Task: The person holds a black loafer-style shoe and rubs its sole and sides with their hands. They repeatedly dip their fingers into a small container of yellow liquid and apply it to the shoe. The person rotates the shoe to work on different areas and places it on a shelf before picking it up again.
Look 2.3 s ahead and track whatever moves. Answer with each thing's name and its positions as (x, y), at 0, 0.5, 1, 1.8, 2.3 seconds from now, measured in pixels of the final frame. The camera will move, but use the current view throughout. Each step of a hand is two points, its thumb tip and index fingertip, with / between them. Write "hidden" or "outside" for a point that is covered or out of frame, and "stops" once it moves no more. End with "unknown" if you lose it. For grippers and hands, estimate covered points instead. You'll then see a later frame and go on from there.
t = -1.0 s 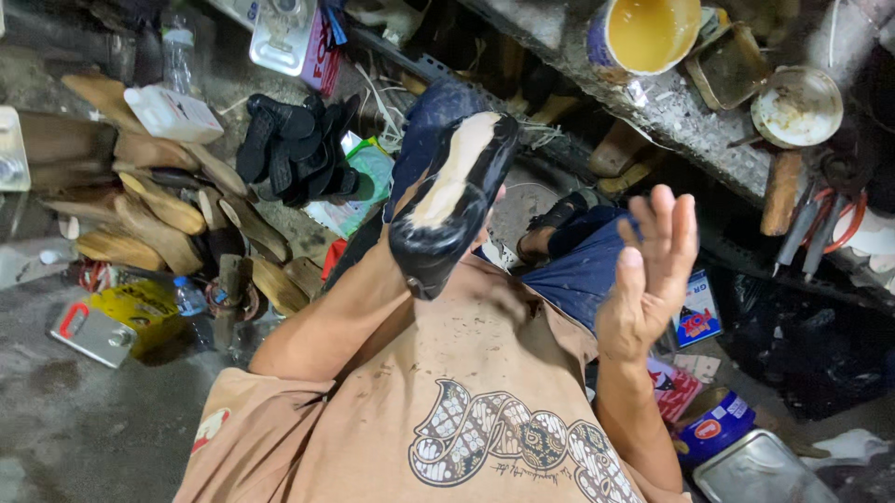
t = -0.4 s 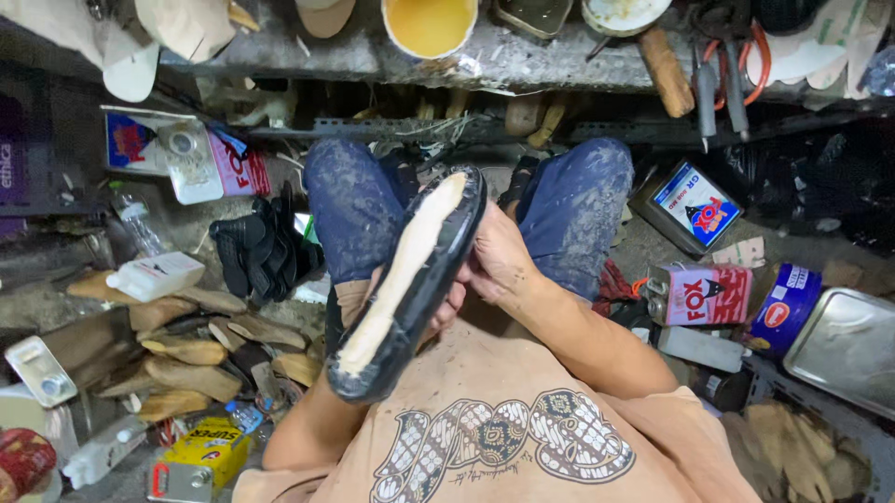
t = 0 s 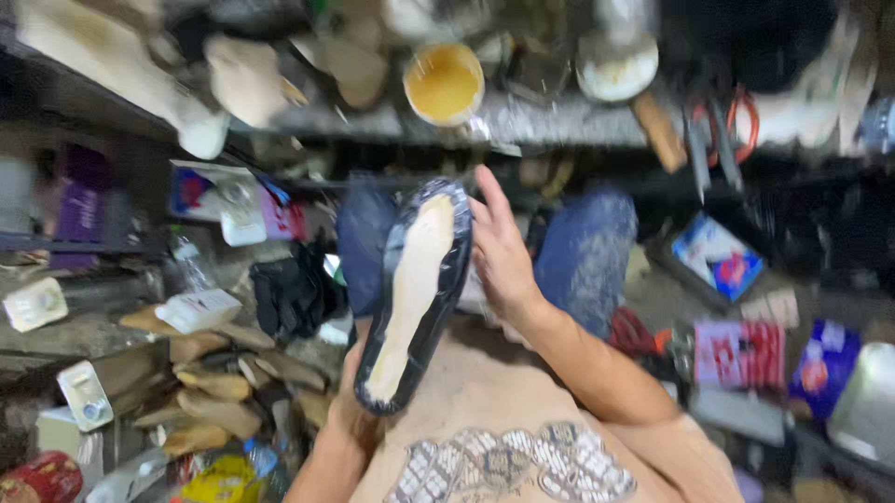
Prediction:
black loafer-style shoe with pale exposed sole: (415, 292) outside outside hidden hidden
left hand: (366, 331)/(394, 328) outside outside (348, 250)/(347, 239) (368, 239)/(358, 218)
right hand: (472, 223)/(491, 184) (540, 266)/(553, 233) (538, 262)/(553, 228) (539, 248)/(566, 216) (691, 260)/(651, 218)

